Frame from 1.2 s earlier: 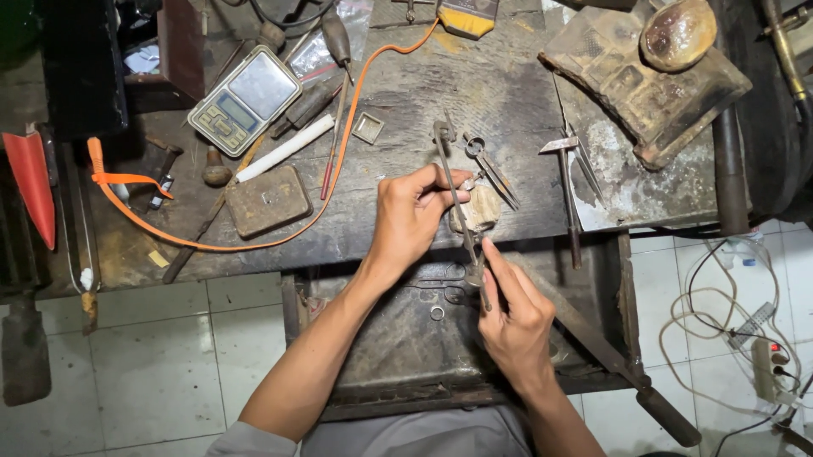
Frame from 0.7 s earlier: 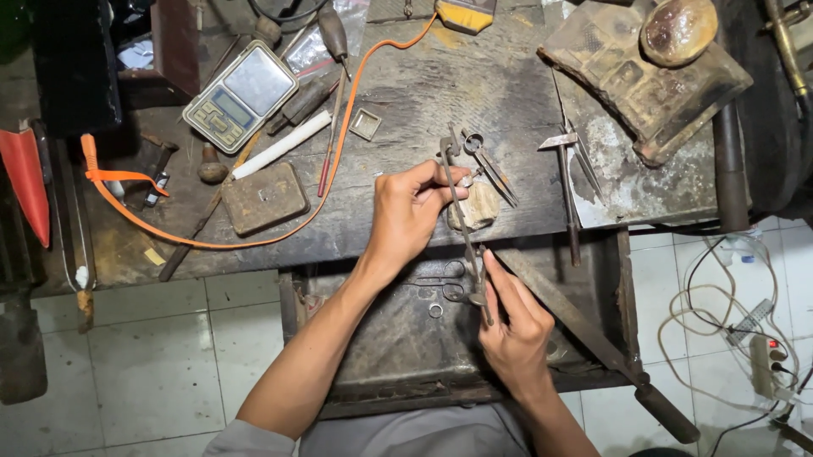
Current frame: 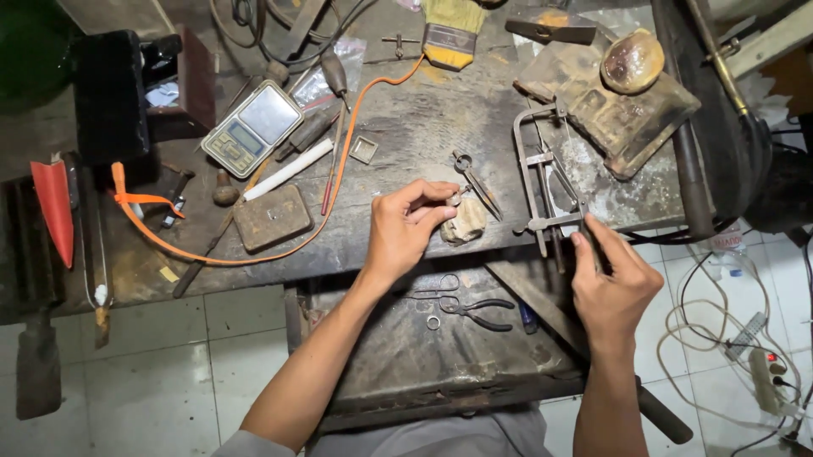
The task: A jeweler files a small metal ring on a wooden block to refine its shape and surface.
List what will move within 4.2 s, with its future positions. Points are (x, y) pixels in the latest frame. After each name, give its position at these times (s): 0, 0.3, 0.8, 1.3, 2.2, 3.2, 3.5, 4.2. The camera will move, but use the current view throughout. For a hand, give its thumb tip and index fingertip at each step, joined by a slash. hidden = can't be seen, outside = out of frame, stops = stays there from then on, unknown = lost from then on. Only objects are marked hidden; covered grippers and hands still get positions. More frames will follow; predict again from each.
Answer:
small silver ring: (453, 199) (453, 198) (448, 202) (413, 208) stops
metal spring dividers: (475, 183) (475, 183) (474, 181) (535, 237) (494, 263) (502, 253) stops
left hand: (455, 210)/(452, 196) (454, 209)/(449, 190) (443, 203)/(451, 191) (406, 196)/(416, 183) (486, 293)/(488, 309) (485, 286)/(495, 286) (484, 280)/(492, 282) (482, 277)/(489, 282)
right hand: (573, 231)/(586, 217) (564, 218)/(576, 202) (491, 203)/(492, 171) (503, 237)/(512, 220) (502, 266)/(497, 273) (515, 251)/(515, 270) (513, 247)/(507, 268) (514, 246)/(508, 250)

